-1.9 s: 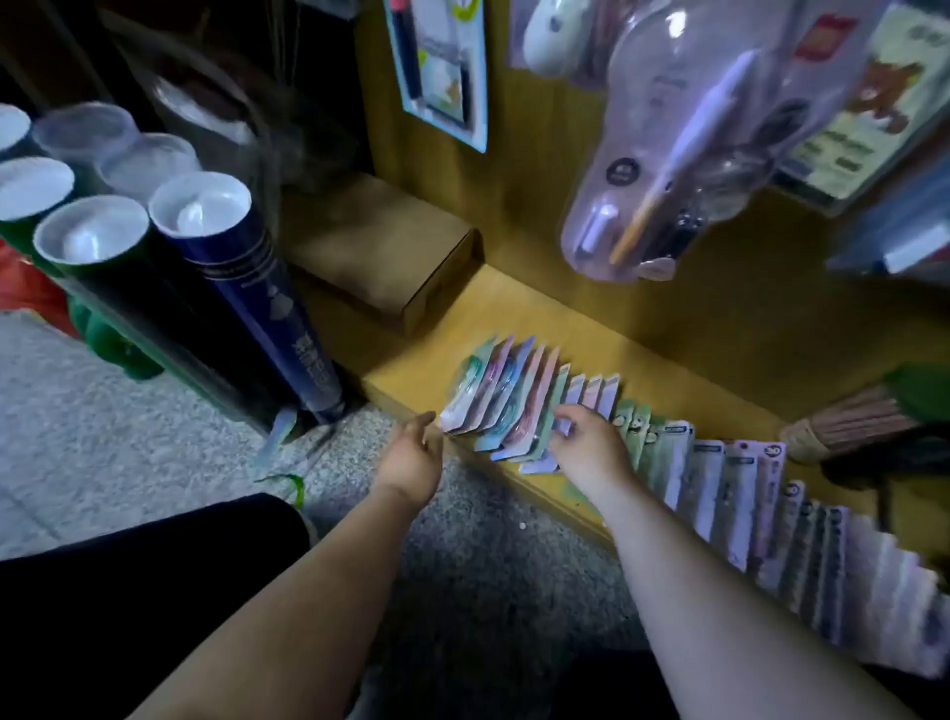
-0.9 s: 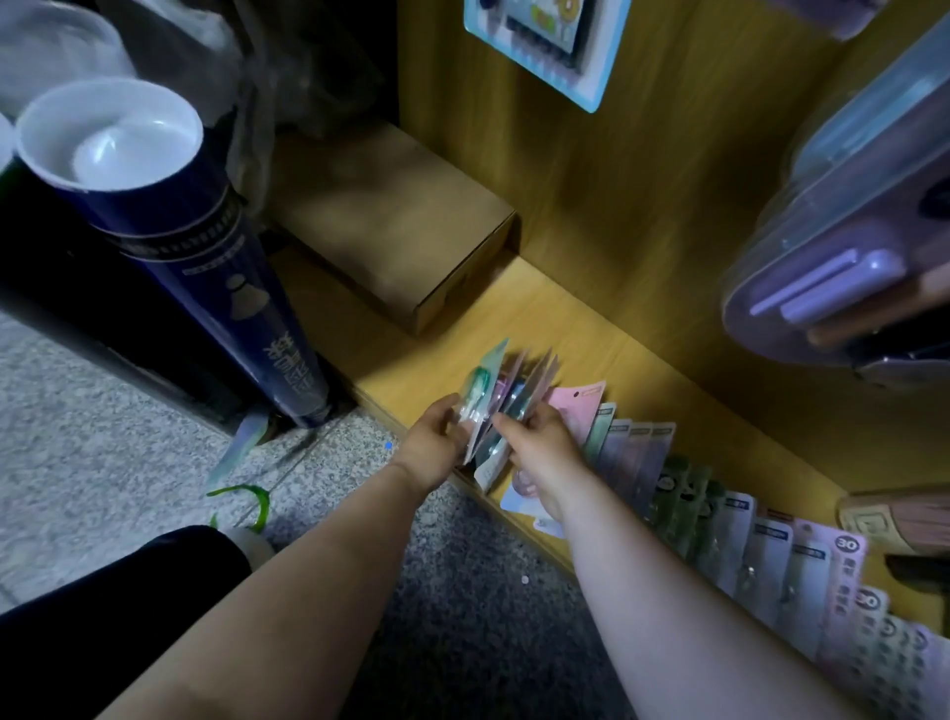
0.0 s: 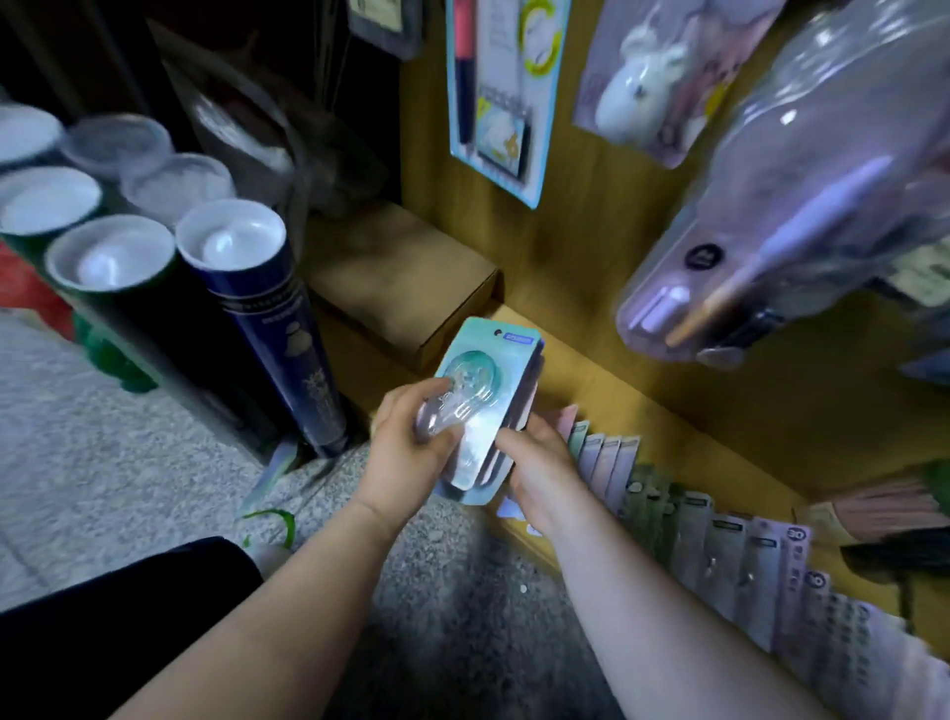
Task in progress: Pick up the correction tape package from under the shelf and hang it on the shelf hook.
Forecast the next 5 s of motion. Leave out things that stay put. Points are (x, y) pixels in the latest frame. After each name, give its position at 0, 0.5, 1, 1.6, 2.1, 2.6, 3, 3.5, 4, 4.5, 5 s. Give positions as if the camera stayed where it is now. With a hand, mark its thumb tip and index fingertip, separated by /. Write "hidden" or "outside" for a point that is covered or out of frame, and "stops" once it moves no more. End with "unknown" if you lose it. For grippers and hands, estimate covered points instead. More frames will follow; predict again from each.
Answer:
large teal correction tape on pastel card: (496, 453) (520, 630) hidden hidden hidden hidden hidden hidden hidden hidden hidden
left hand: (454, 427)/(453, 377) (289, 424)/(326, 236) unknown
right hand: (474, 431)/(469, 404) (498, 489)/(505, 410) unknown

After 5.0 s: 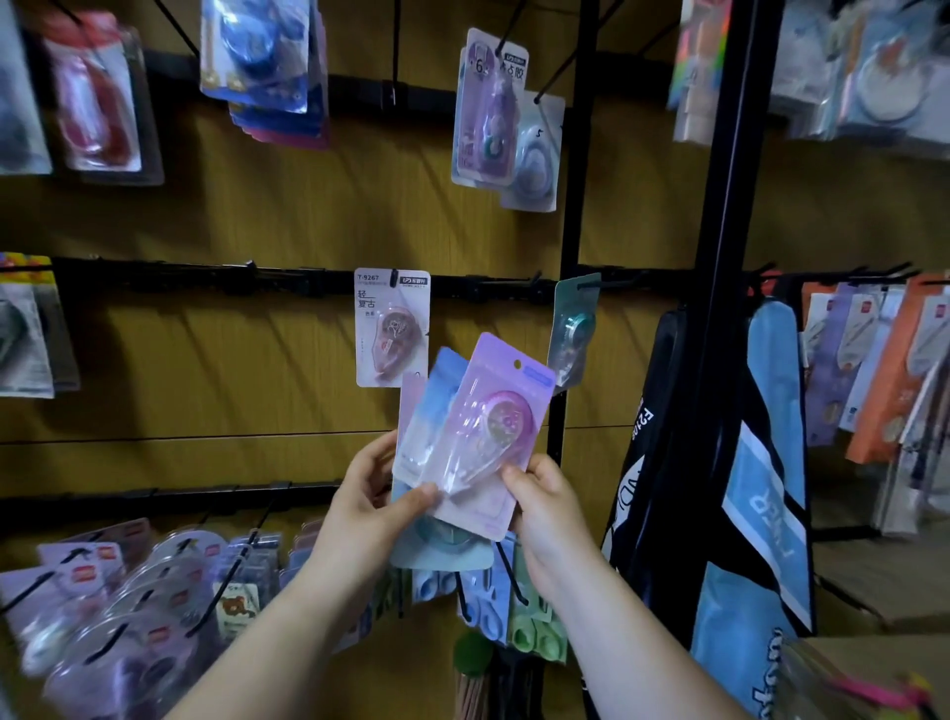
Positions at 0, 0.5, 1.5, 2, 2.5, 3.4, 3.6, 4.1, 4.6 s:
small purple correction tape package: (487, 435) (448, 475) (601, 367) (649, 343) (625, 347) (593, 329) stops
small blue correction tape package: (433, 413) (399, 448) (428, 464) (447, 464) (445, 463) (442, 449) (446, 439) (506, 415) (618, 349)
large teal correction tape on pastel card: (441, 527) (428, 578) (409, 568) (427, 570) (426, 567) (426, 552) (426, 546) (430, 518) (442, 513)
left hand: (437, 482)/(419, 431) (413, 479)/(429, 464) (421, 498)/(387, 468) (433, 498)/(406, 462) (434, 494)/(404, 458) (437, 490)/(407, 449) (437, 477)/(409, 439) (432, 494)/(425, 449) (443, 486)/(434, 453)
right hand: (494, 462)/(491, 463) (479, 478)/(477, 470) (629, 386)/(623, 362) (650, 368)/(643, 349) (627, 373)/(618, 365) (508, 436)/(503, 446) (462, 468)/(466, 478) (525, 447)/(523, 451) (637, 383)/(633, 375)

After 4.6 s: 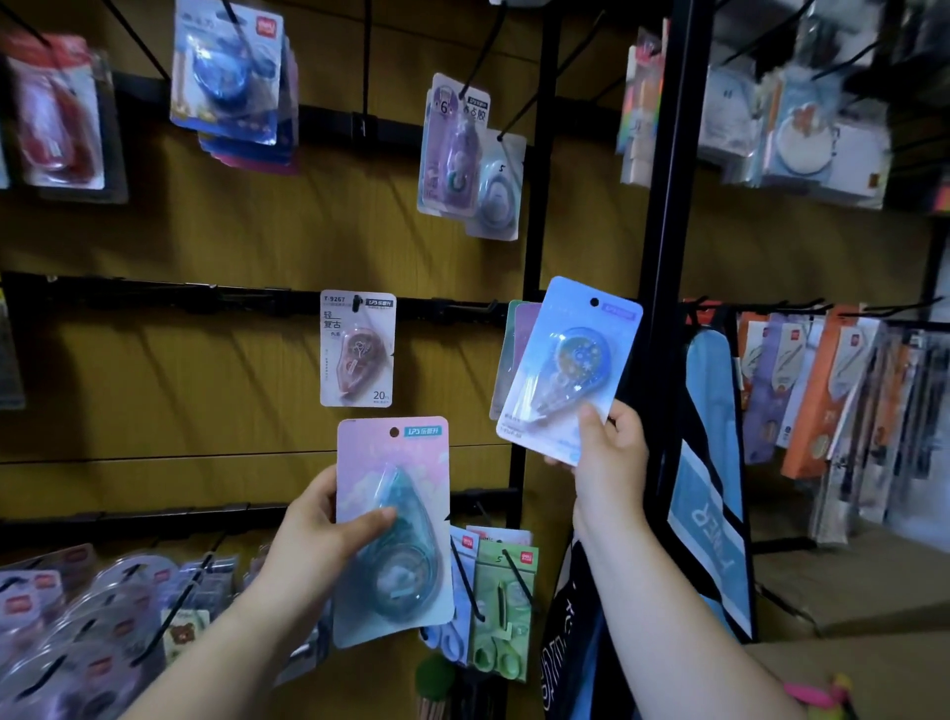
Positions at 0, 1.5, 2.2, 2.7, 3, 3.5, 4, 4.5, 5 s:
small blue correction tape package: (568, 371) (550, 363) stops
large teal correction tape on pastel card: (393, 530) (455, 451) (489, 390) (463, 374) (453, 369) (452, 356) stops
left hand: (399, 504)/(391, 472) (440, 471)/(431, 434) (444, 441)/(454, 443) (431, 427)/(435, 424) (423, 415)/(427, 415) (349, 576)/(356, 594) outside outside outside
right hand: (584, 404)/(581, 396) (483, 425)/(473, 453) (520, 361)/(512, 392) (488, 351)/(494, 375) (477, 343)/(477, 364) (439, 474)/(424, 482) outside outside outside

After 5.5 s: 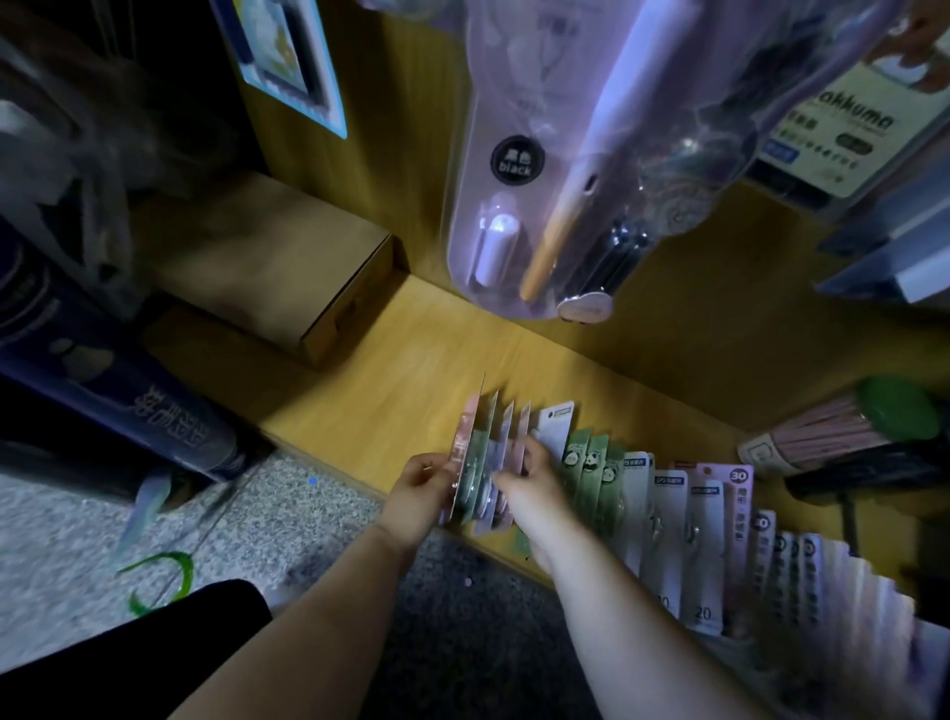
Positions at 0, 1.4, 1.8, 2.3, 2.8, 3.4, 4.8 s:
large pink correction tape package: (463, 450) (507, 645) hidden hidden hidden hidden hidden
green Moon correction tape package: (478, 459) outside hidden hidden hidden hidden hidden
purple Moon correction tape package: (496, 466) outside hidden hidden hidden hidden hidden
left hand: (453, 461)/(457, 463) (400, 627)/(447, 616) unknown
right hand: (493, 470)/(511, 426) (563, 496)/(518, 452) unknown

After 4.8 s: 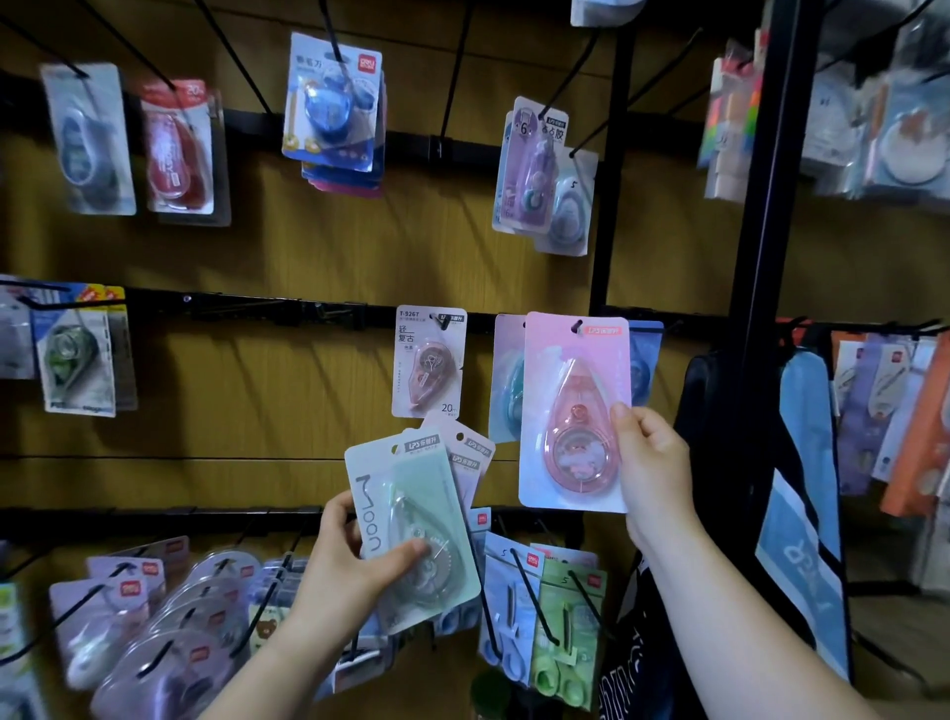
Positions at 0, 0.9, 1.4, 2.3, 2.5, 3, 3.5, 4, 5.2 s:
large pink correction tape package: (574, 413) (524, 385) stops
green Moon correction tape package: (413, 530) (369, 512) (334, 500) (333, 388) (321, 388) (316, 381) (312, 398) (316, 391) (349, 362)
purple Moon correction tape package: (429, 439) (410, 438) (385, 437) (231, 495) (221, 497) (199, 495) (170, 497) (175, 496) (185, 489)
pink Moon correction tape package: (471, 457) (435, 436) (400, 423) (270, 407) (259, 407) (237, 401) (210, 399) (214, 396) (228, 401)
left hand: (427, 543)/(387, 492) (397, 528)/(367, 482) (358, 516)/(342, 491) (231, 522)/(194, 479) (219, 525)/(181, 480) (198, 528)/(160, 478) (173, 528)/(134, 479) (173, 531)/(137, 477) (182, 521)/(147, 471)
right hand: (612, 401)/(602, 434) (404, 513)/(426, 486) (357, 510)/(379, 494) (364, 414)/(382, 407) (352, 404)/(372, 404) (351, 390)/(368, 390) (351, 401)/(367, 401) (355, 396)/(367, 394) (369, 370)/(380, 365)

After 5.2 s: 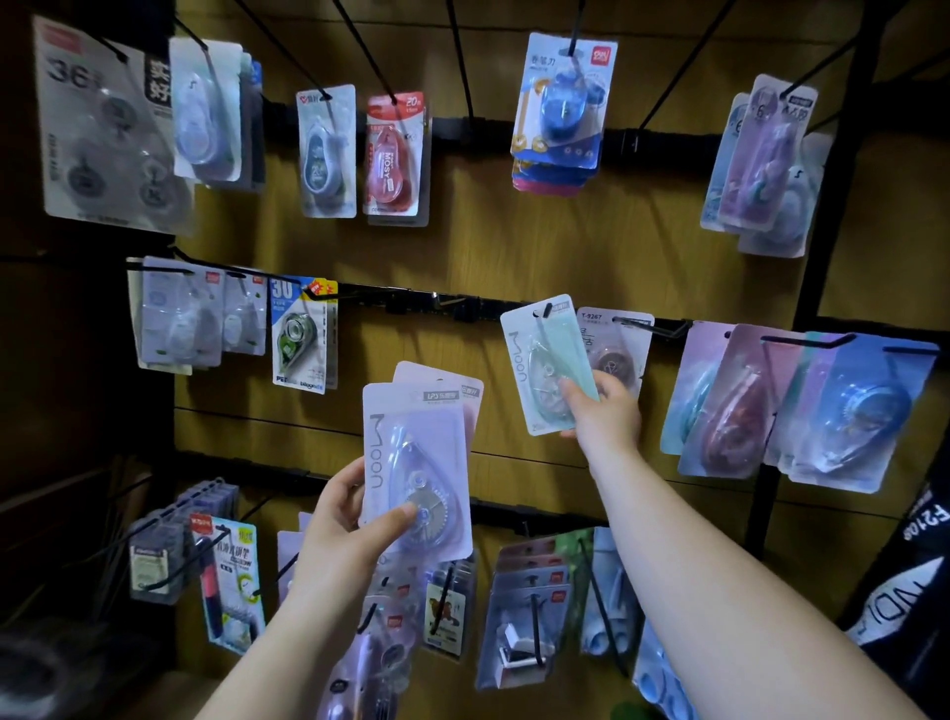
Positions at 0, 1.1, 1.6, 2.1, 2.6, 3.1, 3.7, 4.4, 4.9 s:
green Moon correction tape package: (548, 364) (508, 397) stops
purple Moon correction tape package: (417, 474) (533, 455) (586, 395) (575, 392) (557, 384) (562, 388) (557, 392) (530, 363) (530, 363)
pink Moon correction tape package: (453, 395) (450, 453) (454, 449) (418, 440) (419, 444) (421, 443) (430, 443) (438, 442) (527, 418)
left hand: (415, 503)/(387, 452) (434, 480)/(436, 464) (416, 474)/(413, 456) (379, 470)/(373, 453) (377, 474)/(367, 450) (380, 473)/(371, 450) (386, 472)/(377, 449) (396, 473)/(392, 455) (482, 451)/(477, 433)
right hand: (564, 374)/(570, 369) (573, 460)/(571, 482) (639, 392)/(633, 409) (625, 389)/(620, 413) (610, 385)/(607, 405) (612, 390)/(607, 410) (607, 387)/(604, 405) (546, 418)/(553, 421) (523, 430)/(557, 380)

